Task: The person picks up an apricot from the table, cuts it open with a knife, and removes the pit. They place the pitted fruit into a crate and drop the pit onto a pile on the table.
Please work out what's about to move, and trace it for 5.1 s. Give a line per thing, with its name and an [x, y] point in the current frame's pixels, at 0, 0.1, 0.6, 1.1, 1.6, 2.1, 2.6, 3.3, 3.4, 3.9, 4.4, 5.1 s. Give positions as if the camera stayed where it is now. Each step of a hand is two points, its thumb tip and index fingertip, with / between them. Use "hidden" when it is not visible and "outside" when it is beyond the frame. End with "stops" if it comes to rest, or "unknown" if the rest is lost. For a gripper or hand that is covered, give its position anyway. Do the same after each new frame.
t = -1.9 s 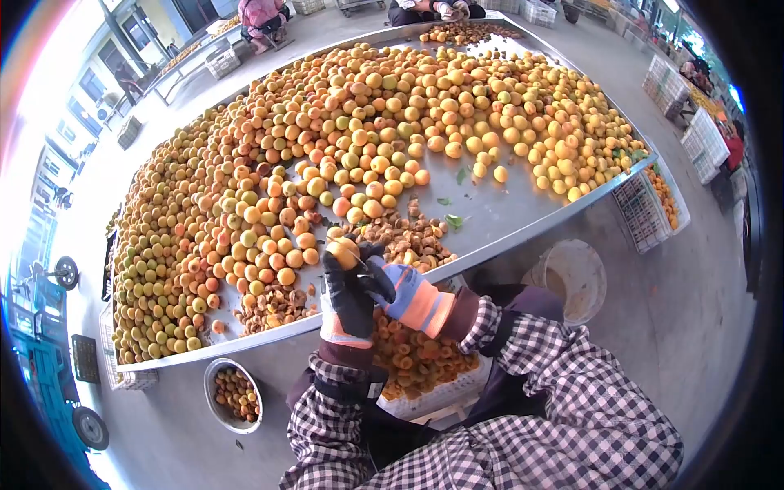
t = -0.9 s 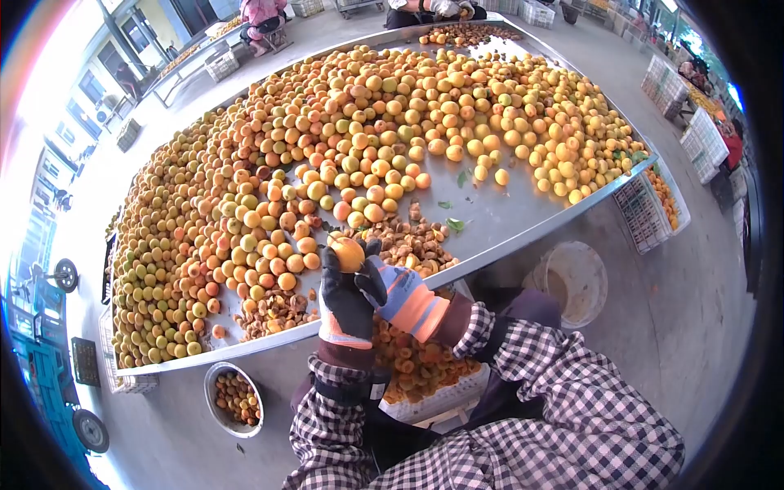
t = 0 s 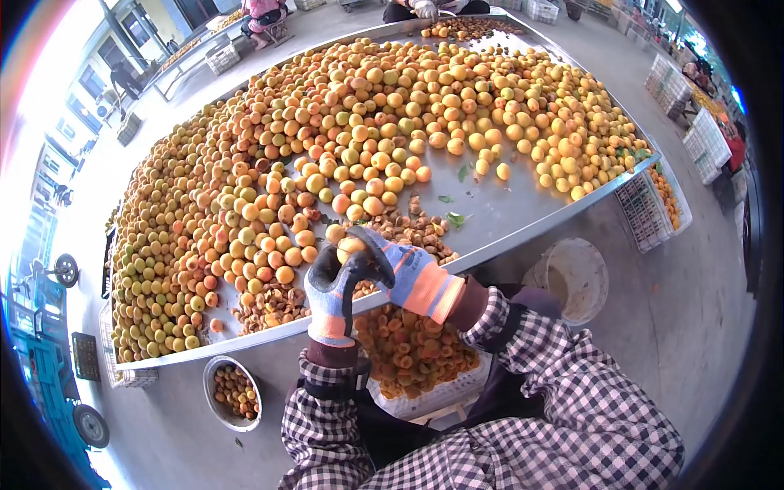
curved knife with red handle: [365, 238] [362, 238] [361, 239] [367, 247] [367, 260] [398, 215] [375, 244] [461, 169] [455, 174] [451, 182] [437, 182] [431, 195]
yellow-orange apricot: [350, 250] [348, 250] [349, 251] [358, 254] [358, 261] [358, 273] [363, 248] [396, 257] stops
left hand: [355, 255]/[352, 243] [355, 256]/[350, 242] [357, 260]/[349, 239] [362, 265]/[358, 242] [354, 272]/[351, 244] [358, 272]/[367, 251] [364, 261]/[357, 238] [389, 260]/[395, 242] [396, 260]/[397, 240] [403, 261]/[393, 241] [402, 262]/[393, 245] [412, 272]/[398, 249]
right hand: [368, 272]/[356, 224] [368, 272]/[355, 226] [362, 279]/[355, 227] [368, 282]/[361, 229] [373, 284]/[360, 238] [401, 240]/[386, 230] [370, 268]/[359, 236] [443, 162]/[427, 153] [429, 171]/[420, 156] [423, 181]/[413, 165] [423, 176]/[407, 172] [424, 183]/[416, 188]

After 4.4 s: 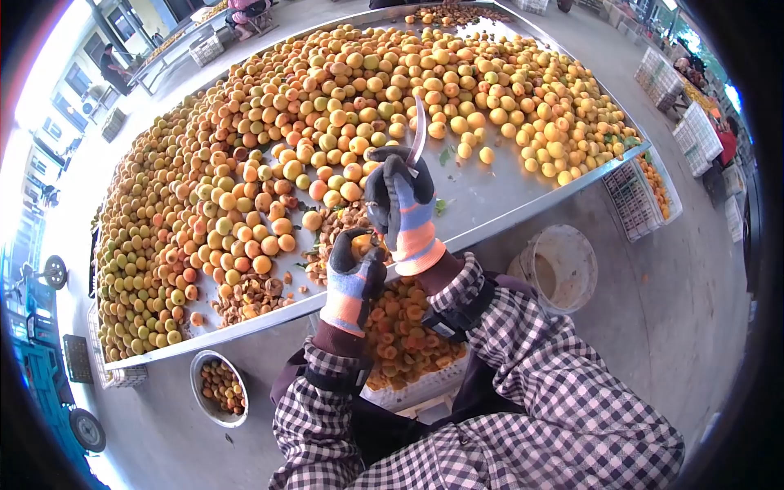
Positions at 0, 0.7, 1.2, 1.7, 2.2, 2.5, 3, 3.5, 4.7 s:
curved knife with red handle: [412, 162] [408, 178] [411, 192] [448, 150] [416, 157] [395, 163] [407, 178] [410, 190] [374, 203]
yellow-orange apricot: [364, 246] [370, 247] [375, 250] [377, 247] [374, 245] [376, 253] [377, 252] [382, 260] [359, 249]
left hand: [378, 249]/[368, 231] [388, 259]/[374, 234] [390, 267]/[380, 236] [386, 257]/[380, 234] [389, 249]/[379, 229] [393, 260]/[386, 241] [395, 264]/[383, 241] [399, 280]/[389, 246] [369, 254]/[367, 244]
right hand: [395, 156]/[380, 153] [400, 165]/[392, 171] [400, 180]/[397, 186] [434, 140]/[415, 141] [400, 155]/[382, 153] [380, 159]/[365, 162] [396, 165]/[391, 175] [398, 178]/[393, 188] [356, 221]/[360, 204]

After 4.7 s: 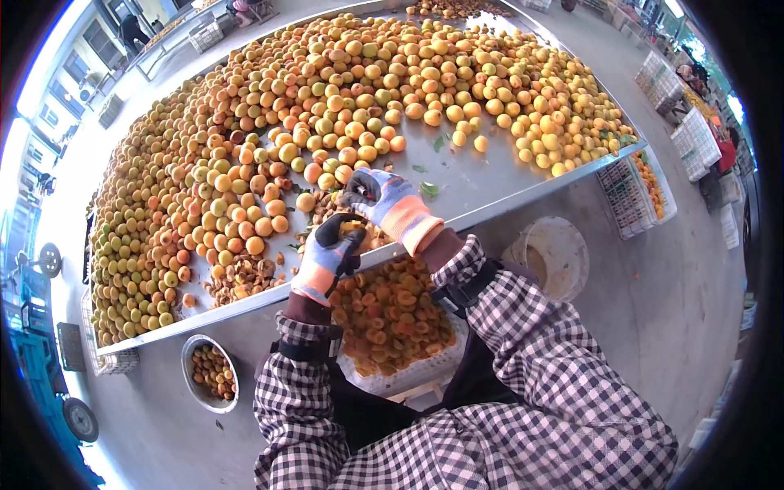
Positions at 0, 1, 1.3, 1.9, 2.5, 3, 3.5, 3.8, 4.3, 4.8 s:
curved knife with red handle: [368, 184] [351, 142] [554, 90] [426, 124] [334, 162] [321, 211] [317, 223] [318, 224] [311, 230] [316, 225]
yellow apricot: [366, 153] [366, 153] [366, 153] [349, 150] [294, 198] [280, 216] [284, 219] [285, 218] [283, 225] [287, 215]
left hand: [362, 234]/[360, 224] [231, 235]/[231, 209] [127, 298]/[116, 262] [293, 232]/[278, 207] [313, 236]/[287, 203] [297, 226]/[285, 201] [303, 226]/[297, 199] [316, 227]/[302, 197] [300, 222]/[295, 204] [310, 227]/[292, 197]
right hand: [350, 201]/[354, 185] [335, 147]/[335, 130] [536, 67]/[535, 51] [369, 152]/[363, 139] [325, 192]/[321, 177] [321, 222]/[313, 211] [332, 248]/[320, 231] [330, 249]/[315, 231] [315, 258]/[308, 241] [324, 248]/[321, 228]

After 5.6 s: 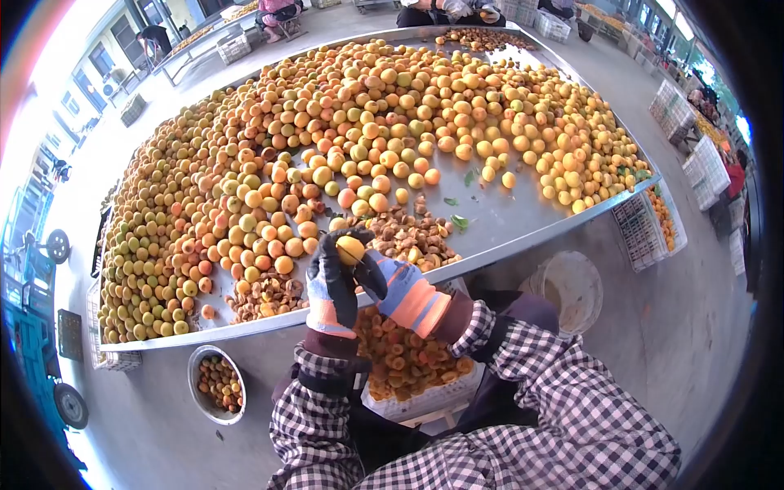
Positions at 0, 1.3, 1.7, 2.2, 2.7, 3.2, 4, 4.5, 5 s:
curved knife with red handle: [360, 262] [372, 232] [393, 263] [466, 183] [437, 187] [431, 180] [376, 216] [335, 244] [345, 256]
yellow apricot: [349, 250] [348, 251] [342, 250] [393, 263] [388, 261] hidden hidden hidden hidden
pale orange apricot: [338, 225] [338, 225] [338, 225] [338, 225] [338, 225] [338, 225] [333, 225] [314, 245] [324, 247]
left hand: [326, 239]/[352, 235] [349, 254]/[341, 229] [344, 254]/[343, 228] [405, 269]/[401, 245] [403, 263]/[399, 246] [383, 251]/[374, 241] [341, 275]/[339, 261] [319, 250]/[313, 234] [327, 259]/[320, 228]
right hand: [365, 281]/[360, 261] [366, 256]/[360, 226] [405, 287]/[374, 257] [441, 176]/[426, 168] [414, 187]/[405, 179] [422, 168]/[415, 183] [337, 223]/[331, 214] [323, 259]/[319, 231] [356, 273]/[346, 251]

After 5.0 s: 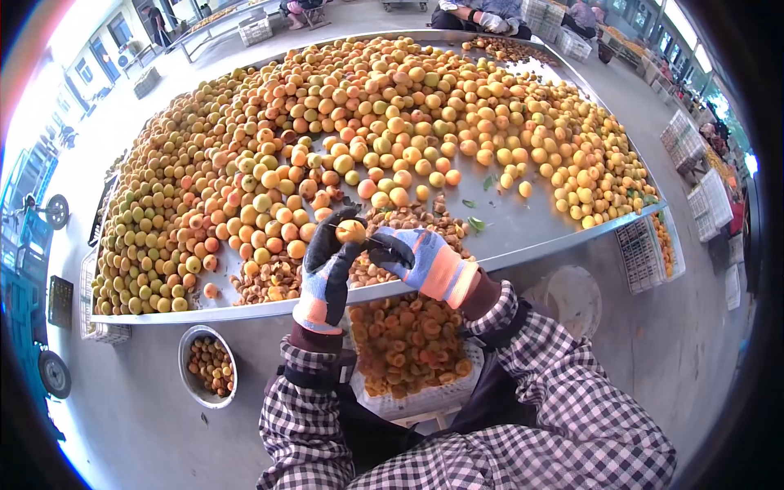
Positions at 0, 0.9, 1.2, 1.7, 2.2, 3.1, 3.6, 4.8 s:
curved knife with red handle: [371, 244] [375, 243] [376, 234] [379, 236] [391, 229] [413, 225] [496, 186] [474, 188]
pale orange apricot: [350, 233] [362, 231] [366, 227] [374, 219] [382, 221] [375, 232] [418, 250] [422, 249]
left hand: [356, 244]/[350, 212] [371, 232]/[368, 212] [377, 232]/[367, 206] [361, 220]/[384, 212] [384, 228]/[374, 208] [373, 240]/[371, 207] [424, 261]/[423, 236] [423, 255]/[423, 234]
right hand: [381, 262]/[372, 239] [376, 261]/[367, 235] [377, 260]/[372, 237] [371, 252]/[376, 232] [385, 251]/[384, 215] [403, 249]/[389, 213] [465, 178]/[451, 173] [467, 173]/[457, 186]

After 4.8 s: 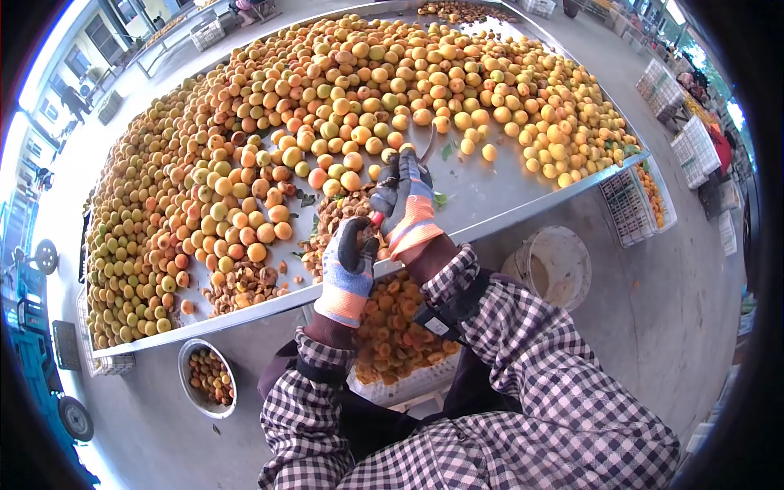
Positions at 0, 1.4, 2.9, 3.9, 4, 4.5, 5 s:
curved knife with red handle: [419, 163] [346, 159] [342, 228] [332, 235] [334, 237] [335, 228] [333, 226]
orange apricot: [350, 181] [329, 172] [305, 223] [301, 230] [306, 227] [311, 220] [317, 218]
left hand: [372, 243]/[367, 222] [317, 241]/[311, 222] [295, 230]/[307, 194] [319, 239]/[317, 213] [297, 228]/[314, 209] [320, 228]/[309, 207] [307, 219]/[321, 211]
right hand: [410, 148]/[400, 163] [331, 180]/[340, 152] [342, 251]/[336, 233] [336, 266]/[325, 237] [335, 266]/[326, 238] [336, 257]/[331, 232] [334, 250]/[335, 231]

